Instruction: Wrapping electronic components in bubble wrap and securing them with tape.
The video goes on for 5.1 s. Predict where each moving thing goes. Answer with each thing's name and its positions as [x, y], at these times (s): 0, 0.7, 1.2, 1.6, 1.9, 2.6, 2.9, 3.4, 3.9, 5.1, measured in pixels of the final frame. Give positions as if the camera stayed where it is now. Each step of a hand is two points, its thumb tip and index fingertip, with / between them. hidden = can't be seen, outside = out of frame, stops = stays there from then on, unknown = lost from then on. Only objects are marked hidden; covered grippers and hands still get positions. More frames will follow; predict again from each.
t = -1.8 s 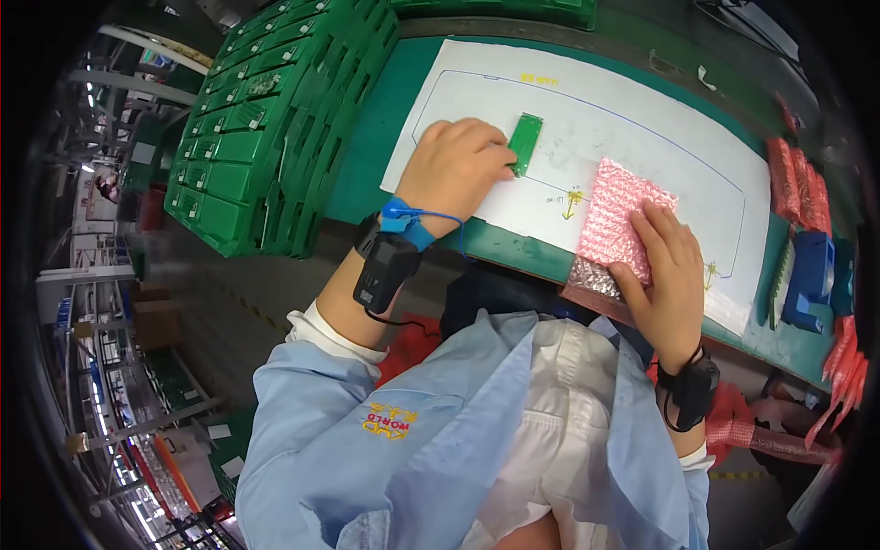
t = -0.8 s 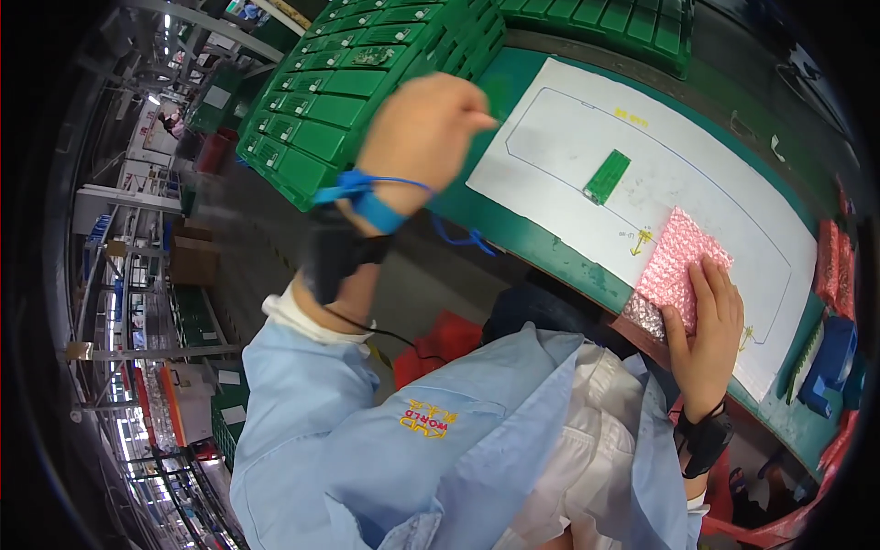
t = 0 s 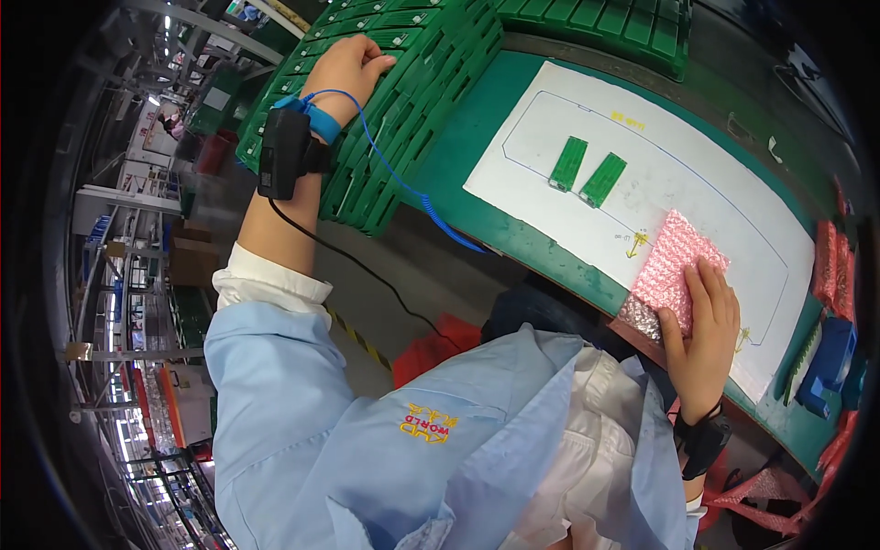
green circuit board: [461, 98] [531, 136] [535, 153] stops
left hand: [392, 59]/[372, 58] [495, 121]/[502, 132] [413, 30]/[395, 26] [409, 31]/[396, 31] [533, 132]/[527, 123] [407, 14]/[393, 12] [409, 16]/[395, 18] [625, 216]/[621, 207] [650, 326]/[669, 303] [656, 319]/[674, 297]
right hand: [671, 311]/[693, 269] [671, 311]/[693, 268] [671, 311]/[693, 270] [672, 310]/[694, 268] [671, 309]/[692, 269] [672, 309]/[695, 269] [670, 309]/[693, 269] [671, 310]/[693, 271] [676, 315]/[695, 276] [706, 328]/[702, 306]

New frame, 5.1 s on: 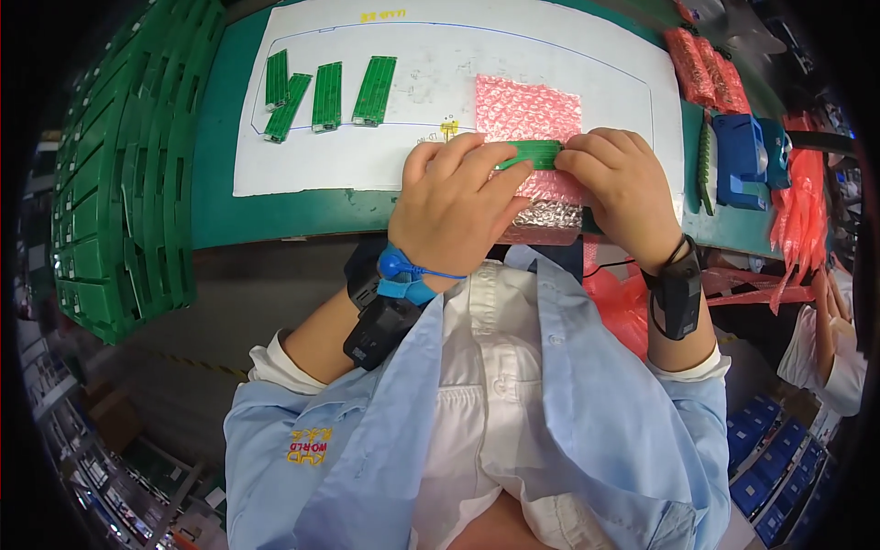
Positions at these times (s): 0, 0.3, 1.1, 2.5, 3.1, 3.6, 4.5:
pink bubble wrap sheet: [529, 158] [529, 158] [529, 158] [534, 182] [538, 170] [537, 172] [541, 181]
green circuit board: [374, 91] [374, 91] [374, 91] [374, 91] [374, 91] [402, 106] [525, 149]
left hand: [517, 201]/[525, 168] [517, 200]/[528, 169] [514, 198]/[535, 173] [528, 258]/[542, 195] [539, 242]/[542, 187] [538, 232]/[544, 185] [527, 250]/[545, 186]
right hand: [580, 181]/[564, 162] [572, 179]/[569, 161] [576, 172]/[578, 149] [584, 195]/[568, 176] [508, 83]/[484, 68] [423, 101]/[398, 76] [545, 140]/[532, 126]

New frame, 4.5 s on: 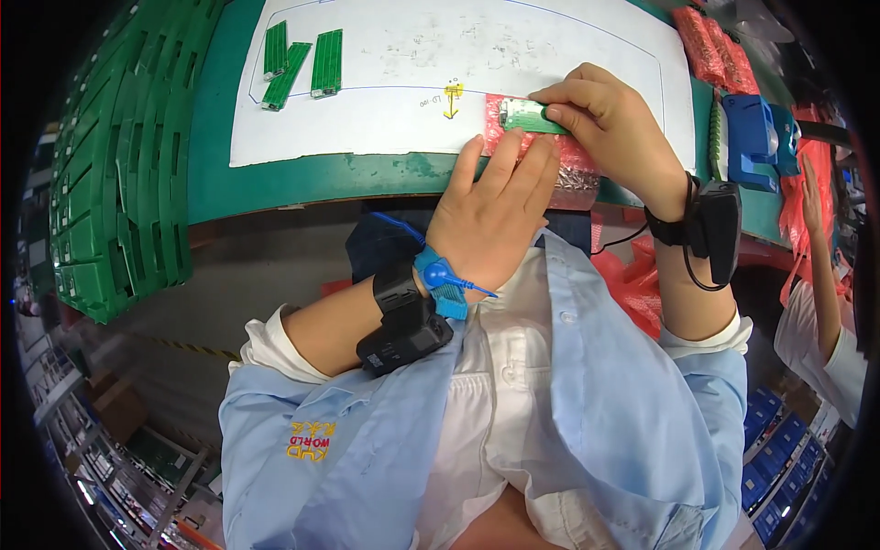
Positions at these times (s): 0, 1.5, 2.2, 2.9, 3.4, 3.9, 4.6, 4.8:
pink bubble wrap sheet: [550, 151] [553, 150] [552, 144] [547, 149] [550, 157] [567, 162] [558, 152] [553, 153]
green circuit board: [533, 117] [543, 120] [545, 103] hidden hidden hidden hidden hidden
green circuit board: [327, 63] [327, 63] [327, 63] [327, 63] [327, 63] [399, 86] [549, 107] [545, 116]
left hand: [535, 222]/[554, 156] [538, 208]/[561, 148] [526, 221]/[548, 152] [527, 213]/[544, 149] [531, 204]/[537, 155] [536, 201]/[547, 149] [529, 205]/[543, 152] [524, 212]/[542, 152]
right hand: [554, 109]/[540, 95] [597, 137]/[598, 105] [581, 118]/[584, 101] [585, 140]/[577, 121] [373, 63]/[351, 48] [448, 84]/[431, 65] [577, 127]/[581, 94] [575, 136]/[579, 105]

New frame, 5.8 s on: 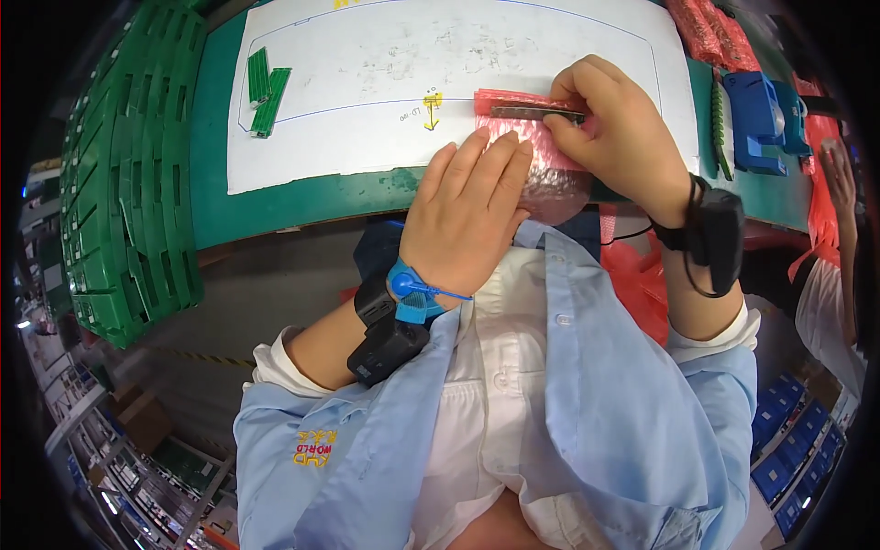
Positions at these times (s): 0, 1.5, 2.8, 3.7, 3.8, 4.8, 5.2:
green circuit board: [270, 102] [310, 95] [536, 125] hidden hidden hidden hidden
green circuit board: [257, 76] [257, 76] [257, 76] [257, 76] [257, 76] [581, 108] [573, 99]
left hand: [516, 217]/[525, 153] [305, 133]/[288, 127] [493, 146]/[503, 133] [479, 120]/[476, 95] [404, 89]/[391, 66] [521, 127]/[534, 110] [511, 144]/[533, 114]
right hand: [557, 119]/[564, 99] [566, 143]/[559, 127] [560, 124]/[550, 87] [564, 139]/[541, 105] [570, 149]/[544, 109] [560, 122]/[561, 114] [582, 97]/[568, 104]

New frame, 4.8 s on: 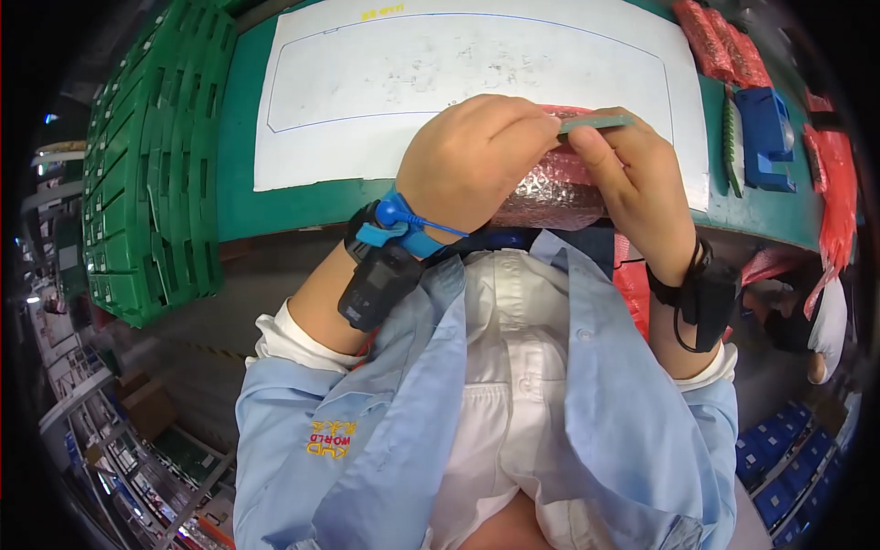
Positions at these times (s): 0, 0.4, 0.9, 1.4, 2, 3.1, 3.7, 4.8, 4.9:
pink bubble wrap sheet: [553, 170] [556, 167] [561, 165] [558, 168] [548, 174] [551, 168] [534, 153] [522, 151] [522, 151]
green circuit board: [591, 124] [585, 114] [668, 90] [585, 105] [554, 117] [546, 126] [527, 106] hidden hidden
left hand: [535, 141]/[548, 124] [526, 157]/[547, 129] [523, 160]/[549, 131] [516, 163]/[548, 135] [519, 163]/[544, 139] [508, 162]/[539, 134] [501, 184]/[512, 151] [498, 130]/[490, 112] [496, 121]/[486, 106]
right hand: [572, 136]/[575, 130] [594, 113]/[582, 120] [664, 87]/[661, 60] [597, 92]/[593, 80] [560, 108]/[567, 106] [569, 127]/[563, 100] [553, 115]/[552, 91] [543, 128]/[525, 101] [545, 136]/[528, 104]

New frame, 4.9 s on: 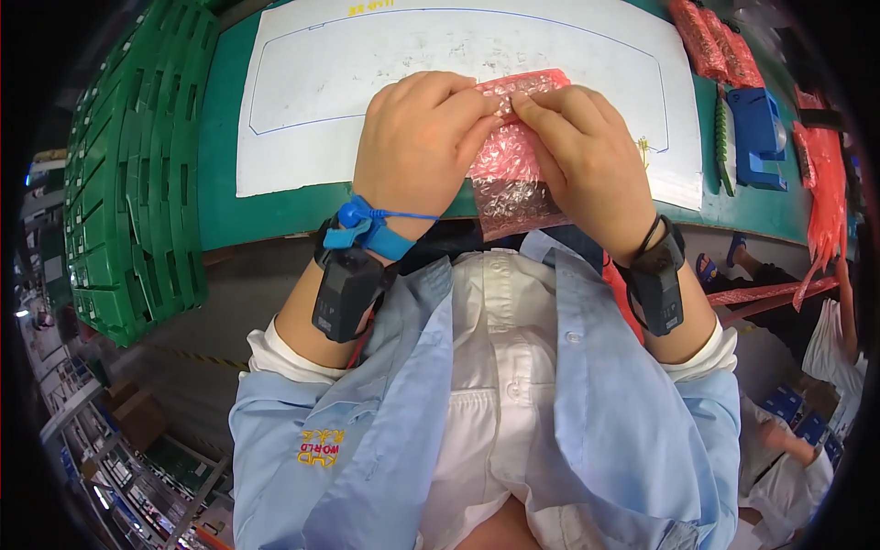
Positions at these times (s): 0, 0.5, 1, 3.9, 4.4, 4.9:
pink bubble wrap sheet: [517, 151] [523, 155] [514, 152] [528, 168] stops
pair of green circuit boards: hidden hidden hidden hidden [141, 108] [317, 93]
left hand: [490, 120]/[480, 105] [486, 128]/[478, 113] [496, 133]/[492, 118] [101, 265]/[98, 270] [186, 168]/[181, 157] [210, 117]/[180, 107]
right hand: [540, 135]/[524, 103] [538, 125]/[529, 77] [534, 110]/[522, 82] [564, 129]/[559, 109] stops

